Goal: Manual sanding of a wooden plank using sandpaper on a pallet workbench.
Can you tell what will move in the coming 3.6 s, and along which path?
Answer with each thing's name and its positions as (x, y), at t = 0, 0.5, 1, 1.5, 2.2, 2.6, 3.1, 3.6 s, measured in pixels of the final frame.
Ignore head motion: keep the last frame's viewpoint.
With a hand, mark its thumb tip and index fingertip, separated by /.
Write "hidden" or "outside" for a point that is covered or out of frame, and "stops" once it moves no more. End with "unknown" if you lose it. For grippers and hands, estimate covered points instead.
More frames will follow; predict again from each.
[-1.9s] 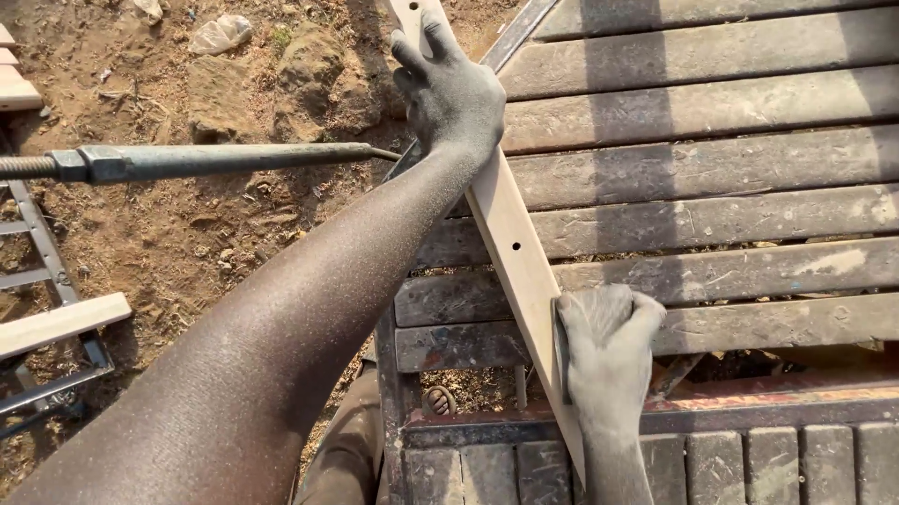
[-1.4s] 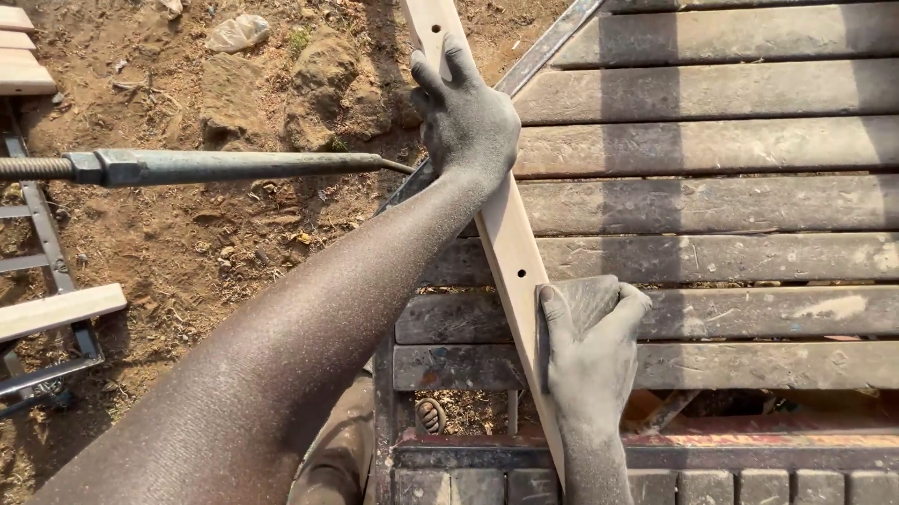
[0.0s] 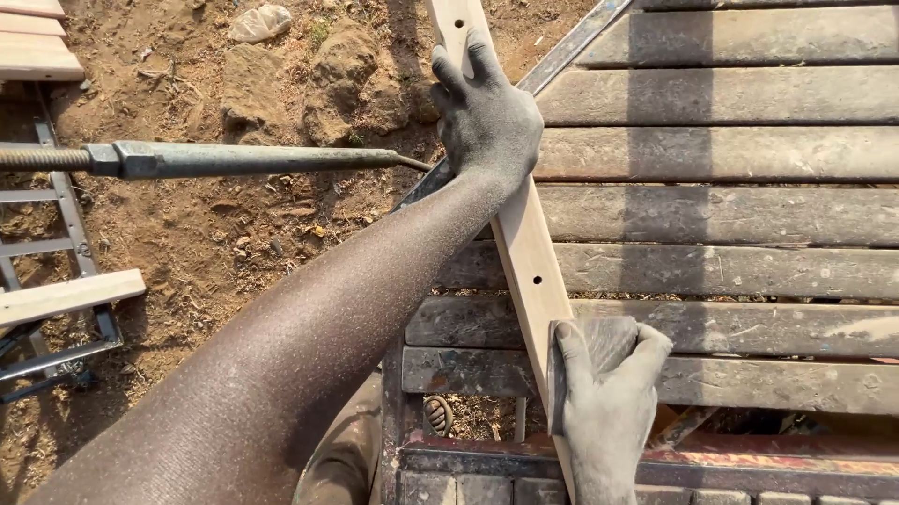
long pale wooden plank with drilled holes: (530, 258) (530, 258) (523, 238) (527, 250) (527, 246) stops
dark folded sandpaper: (596, 351) (593, 336) (571, 250) (578, 303) (581, 307) (585, 300) (586, 269) (580, 297)
right hand: (568, 323)/(626, 332) (566, 310)/(620, 314) (548, 239)/(596, 240) (554, 271)/(606, 280) (556, 276)/(609, 281) (554, 274)/(606, 281) (560, 252)/(612, 260) (552, 271)/(604, 276)

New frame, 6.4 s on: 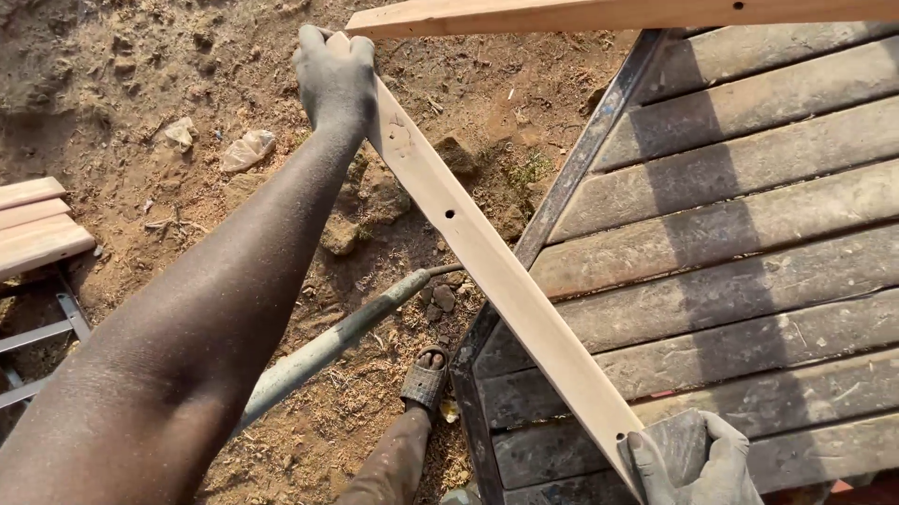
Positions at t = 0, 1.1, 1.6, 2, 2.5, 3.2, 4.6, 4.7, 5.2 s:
long pale wooden plank with drilled holes: (503, 281) (491, 298) (495, 296) (481, 291) (463, 274) (484, 298) (486, 297) (484, 293) (474, 284)
dark folded sandpaper: (671, 449) (657, 470) (646, 463) (543, 325) (513, 288) (549, 369) (540, 353) (569, 391) (524, 338)
left hand: (355, 45)/(334, 47) (320, 82)/(303, 96) (324, 103)/(298, 99) (314, 85)/(291, 92) (312, 84)/(297, 88) (316, 90)/(310, 107) (320, 99)/(306, 102) (319, 93)/(306, 99) (317, 87)/(304, 96)
right hand: (636, 439)/(696, 420) (633, 475)/(675, 429) (621, 464)/(668, 421) (514, 323)/(568, 299) (489, 281)/(532, 263) (518, 369)/(574, 346) (508, 351)/(554, 331) (540, 389)/(587, 366) (494, 342)/(555, 316)

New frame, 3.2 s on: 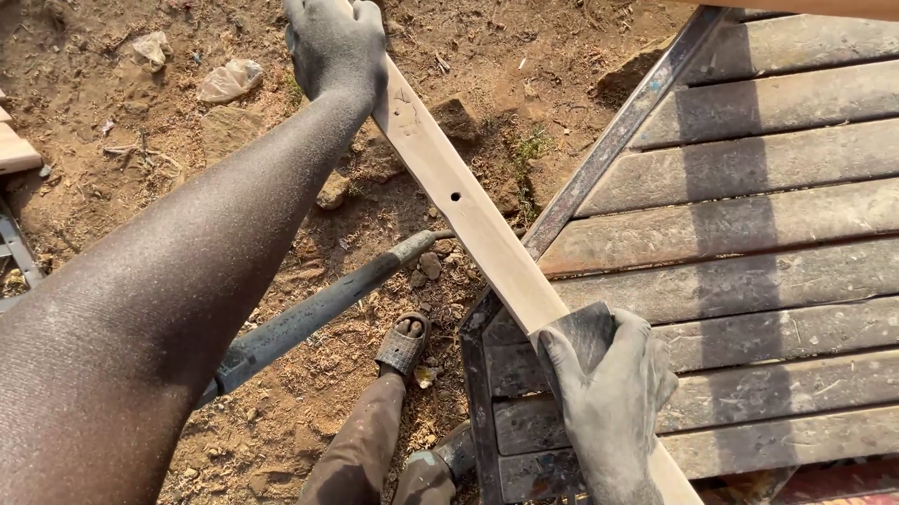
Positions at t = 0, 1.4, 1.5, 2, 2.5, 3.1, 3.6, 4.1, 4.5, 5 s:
long pale wooden plank with drilled holes: (506, 264) (503, 263) (503, 259) (496, 248) (476, 218) (430, 152) (453, 185) (507, 198) (468, 138) (467, 138)
dark folded sandpaper: (579, 339) (572, 323) (596, 363) (559, 307) (513, 252) (464, 164) (484, 213) (555, 257) (499, 156) (485, 158)
left hand: (358, 7)/(347, 27) (359, 19)/(339, 21) (360, 11)/(340, 17) (359, 3)/(339, 13) outside/(340, 7) outside/(339, 4) outside/(330, 12) (380, 22)/(401, 31) (380, 7)/(387, 41) (382, 25)/(384, 43)
right hand: (550, 337)/(604, 320) (542, 318)/(585, 303) (569, 358)/(614, 340) (529, 307)/(590, 288) (485, 248)/(543, 232) (436, 152)/(489, 148) (457, 210)/(507, 189) (526, 249)/(580, 229) (468, 150)/(526, 138) (451, 148)/(518, 144)

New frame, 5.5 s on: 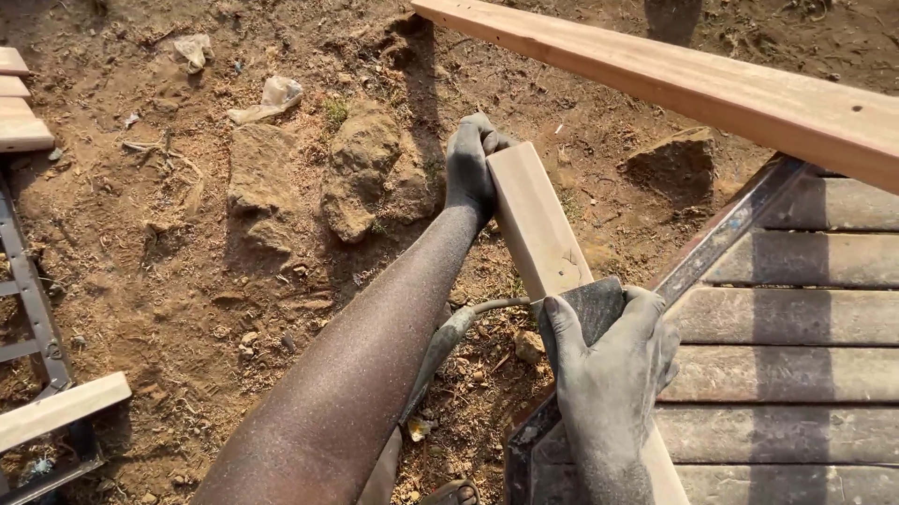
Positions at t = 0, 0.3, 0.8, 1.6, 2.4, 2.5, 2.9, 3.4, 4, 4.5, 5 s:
long pale wooden plank with drilled holes: (556, 269) (552, 252) (561, 269) (547, 239) (565, 272) (570, 295) (562, 303) (561, 311) (563, 304) (561, 302) (633, 374)
dark folded sandpaper: (587, 311) (589, 291) (593, 309) (578, 274) (600, 313) (618, 357) (569, 177) (575, 198) (563, 161) (568, 184) (552, 156)
left hand: (482, 130)/(485, 148) (490, 129)/(488, 149) (484, 130)/(485, 151) (491, 129)/(492, 150) (498, 132)/(494, 153) (491, 131)/(492, 149) (495, 116)/(496, 155) (495, 124)/(496, 154) (503, 131)/(503, 157) (498, 131)/(493, 156) (498, 115)/(500, 146)
right hand: (556, 301)/(622, 297) (563, 280)/(619, 277) (563, 296)/(627, 296) (553, 264)/(605, 255) (573, 302)/(626, 299) (591, 346)/(644, 341) (540, 158)/(593, 158) (551, 174)/(611, 175) (533, 137)/(593, 136) (534, 162)/(593, 164) (527, 149)/(592, 145)

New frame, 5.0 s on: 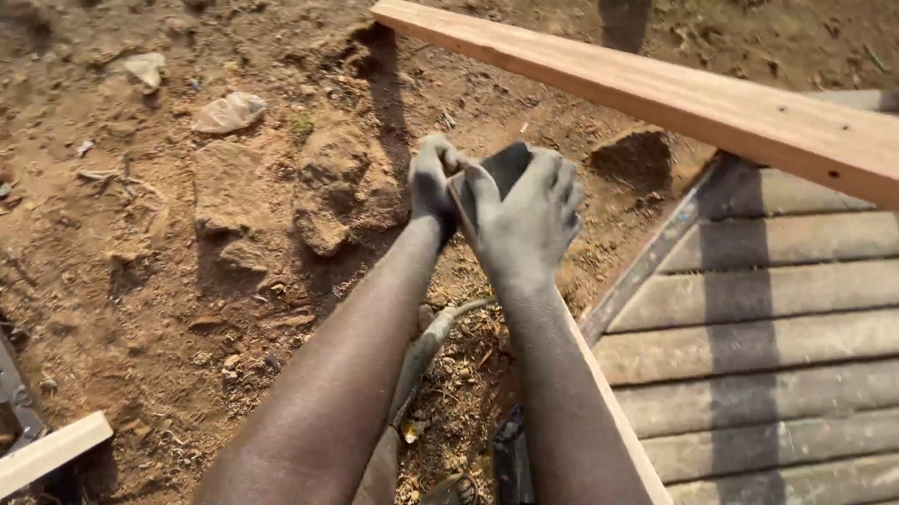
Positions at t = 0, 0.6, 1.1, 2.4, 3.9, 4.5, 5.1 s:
long pale wooden plank with drilled holes: (590, 365) (592, 461) outside outside outside outside outside
dark folded sandpaper: (494, 174) outside outside outside outside outside outside
left hand: (444, 133)/(449, 162) (430, 117)/(429, 139) (649, 379)/(631, 370) outside/(712, 501) outside outside outside
right hand: (471, 170)/(530, 160) outside outside outside outside outside outside

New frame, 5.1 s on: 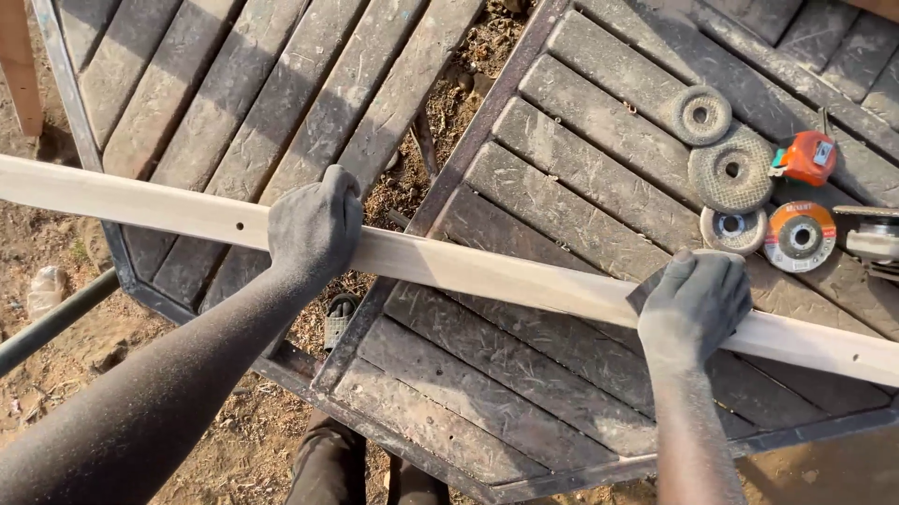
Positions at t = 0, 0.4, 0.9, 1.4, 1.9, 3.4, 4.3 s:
long pale wooden plank with drilled holes: (449, 267) (462, 267) (456, 271) (457, 269) (492, 281) (519, 290) (559, 318)
dark folded sandpaper: (652, 292) (518, 271) (623, 311) (614, 302) (581, 303) (719, 327) (554, 288)
left hand: (350, 192)/(348, 194) (352, 196)/(348, 193) (359, 196)/(350, 198) (356, 199)/(347, 201) (354, 205)/(346, 206) (355, 200)/(350, 203) (431, 310)/(442, 260)
right hand: (686, 254)/(695, 272) (544, 218)/(546, 236) (646, 240)/(646, 271) (639, 239)/(634, 265) (602, 247)/(601, 265) (745, 265)/(737, 287) (493, 215)/(494, 236)

